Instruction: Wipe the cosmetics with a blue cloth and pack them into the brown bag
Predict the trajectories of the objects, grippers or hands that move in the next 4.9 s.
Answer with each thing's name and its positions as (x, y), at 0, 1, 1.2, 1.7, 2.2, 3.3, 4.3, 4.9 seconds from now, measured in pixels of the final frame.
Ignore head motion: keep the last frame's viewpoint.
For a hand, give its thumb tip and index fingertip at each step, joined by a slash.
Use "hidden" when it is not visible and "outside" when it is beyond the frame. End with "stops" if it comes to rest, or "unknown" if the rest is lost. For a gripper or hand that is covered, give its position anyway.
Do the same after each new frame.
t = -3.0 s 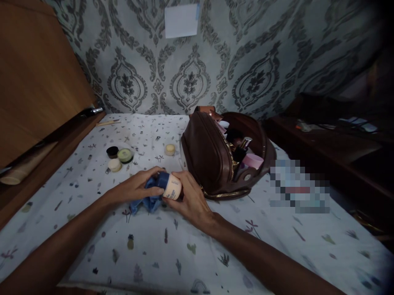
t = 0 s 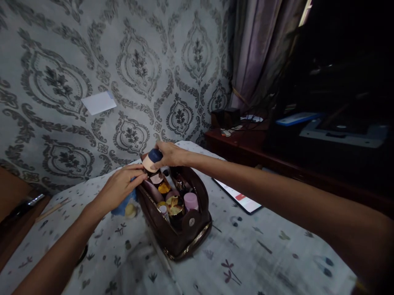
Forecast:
blue cloth: (123, 206) (126, 207) (124, 207) (119, 216) (117, 242) (104, 294) (98, 289) outside
cream jar with navy blue lid: (153, 160) (150, 170) (151, 168) (155, 169) stops
green jar with dark lid: (64, 260) (64, 260) (64, 260) (64, 260) (64, 260) (116, 263) (105, 273) (114, 274)
left hand: (148, 174)/(148, 182) (146, 174)/(149, 179) (145, 173)/(150, 176) (124, 187)/(130, 180) (111, 257)/(120, 244) (102, 252)/(106, 260) (88, 250)/(98, 262) (103, 276)/(124, 247)
right hand: (154, 167)/(155, 151) (155, 171)/(152, 163) (156, 172)/(152, 162) (152, 163)/(153, 163) outside (107, 279)/(118, 248) (100, 291)/(117, 257) (103, 292)/(112, 263)

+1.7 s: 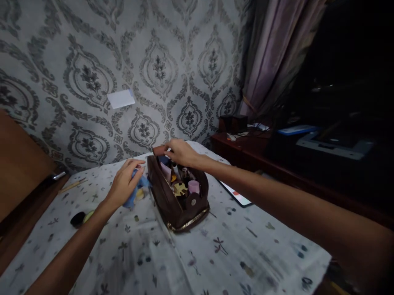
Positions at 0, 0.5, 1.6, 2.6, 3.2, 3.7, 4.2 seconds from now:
blue cloth: (137, 190) (129, 214) (122, 245) (117, 242) (119, 267) (121, 268) (112, 272)
green jar with dark lid: (89, 216) (89, 216) (129, 227) (121, 231) (127, 233) (128, 239) (121, 246)
left hand: (143, 169)/(146, 165) (125, 224)/(131, 216) (121, 216)/(122, 224) (110, 213)/(116, 225) (124, 230)/(138, 216) (123, 221)/(134, 231) (121, 218)/(120, 234)
right hand: (165, 153)/(165, 154) (134, 245)/(128, 244) (124, 235)/(131, 218) (121, 240)/(131, 222) (122, 242)/(127, 226) (125, 252)/(129, 231) (123, 259)/(118, 232)

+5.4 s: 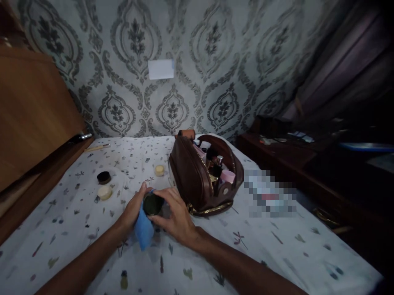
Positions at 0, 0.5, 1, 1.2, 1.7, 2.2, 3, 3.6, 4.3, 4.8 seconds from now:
blue cloth: (144, 229) (144, 221) (172, 206) (187, 197) (190, 176) (178, 177) (177, 176) (166, 171) (144, 198) (143, 203)
green jar with dark lid: (153, 206) (159, 202) (193, 182) (204, 174) (231, 159) (208, 141) hidden hidden hidden hidden
right hand: (146, 215)/(150, 195) (151, 214)/(154, 189) (184, 196)/(191, 167) (194, 188)/(204, 160) (226, 167)/(234, 148) (208, 143)/(208, 133) (202, 153)/(199, 150) (214, 143)/(207, 142) (161, 194)/(159, 184) (165, 187)/(164, 179)

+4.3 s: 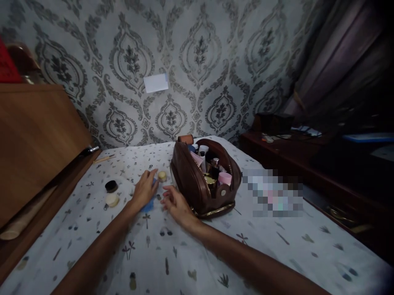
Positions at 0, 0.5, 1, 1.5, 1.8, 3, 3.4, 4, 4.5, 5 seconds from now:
blue cloth: (148, 204) (146, 209) (147, 206) (148, 203) (153, 204) (152, 216) stops
small yellow jar: (162, 175) (162, 182) (162, 195) (158, 198) (163, 197) (161, 204) (164, 198) stops
left hand: (158, 181)/(159, 172) (164, 186)/(166, 177) unknown
right hand: (163, 199)/(161, 190) (166, 192)/(166, 185) (161, 195)/(163, 194) (157, 206)/(162, 195) (159, 200)/(160, 197) (161, 212)/(159, 200) (161, 200)/(163, 202) (162, 195)/(163, 202) (166, 199)/(162, 197) (162, 207)/(157, 191)

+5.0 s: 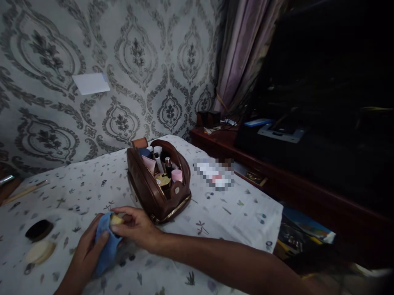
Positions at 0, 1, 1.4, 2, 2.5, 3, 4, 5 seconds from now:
blue cloth: (106, 244) (105, 197) (146, 185) (141, 191) (141, 190) (141, 189) (110, 232) (58, 241)
small yellow jar: (117, 221) (119, 203) (169, 149) (157, 158) (154, 165) (155, 166) (157, 169) hidden
small jar with black lid: (39, 231) (39, 231) (39, 231) (39, 231) (39, 231) (39, 231) (39, 231) (82, 212)
left hand: (109, 225)/(113, 221) (115, 191)/(114, 178) (144, 171)/(157, 167) (138, 173)/(152, 170) (136, 173)/(150, 171) (137, 173)/(150, 170) (102, 215)/(116, 202) (62, 221)/(67, 211)
right hand: (109, 233)/(107, 213) (115, 219)/(117, 189) (169, 158)/(172, 143) (158, 160)/(157, 158) (157, 166)/(156, 166) (159, 166)/(158, 166) (167, 187)/(165, 189) (115, 242)/(102, 240)

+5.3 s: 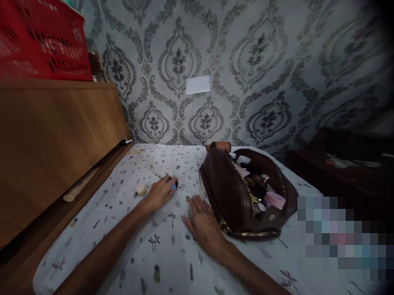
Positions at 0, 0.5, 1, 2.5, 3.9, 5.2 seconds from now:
blue cloth: (173, 187) (179, 211) (171, 203) (175, 202) (180, 206) (180, 203)
small jar with black lid: (176, 184) (188, 207) (185, 205) (184, 202) (188, 206) (189, 200)
left hand: (175, 189)/(179, 181) (186, 199)/(186, 198) (175, 200)/(175, 197) (186, 202)/(186, 193) (185, 200)/(186, 199) (189, 207)/(190, 190)
right hand: (185, 215)/(187, 200) (181, 219)/(186, 202) (185, 220)/(185, 199) (181, 209)/(186, 198) (181, 213)/(187, 203) (187, 202)/(188, 197)

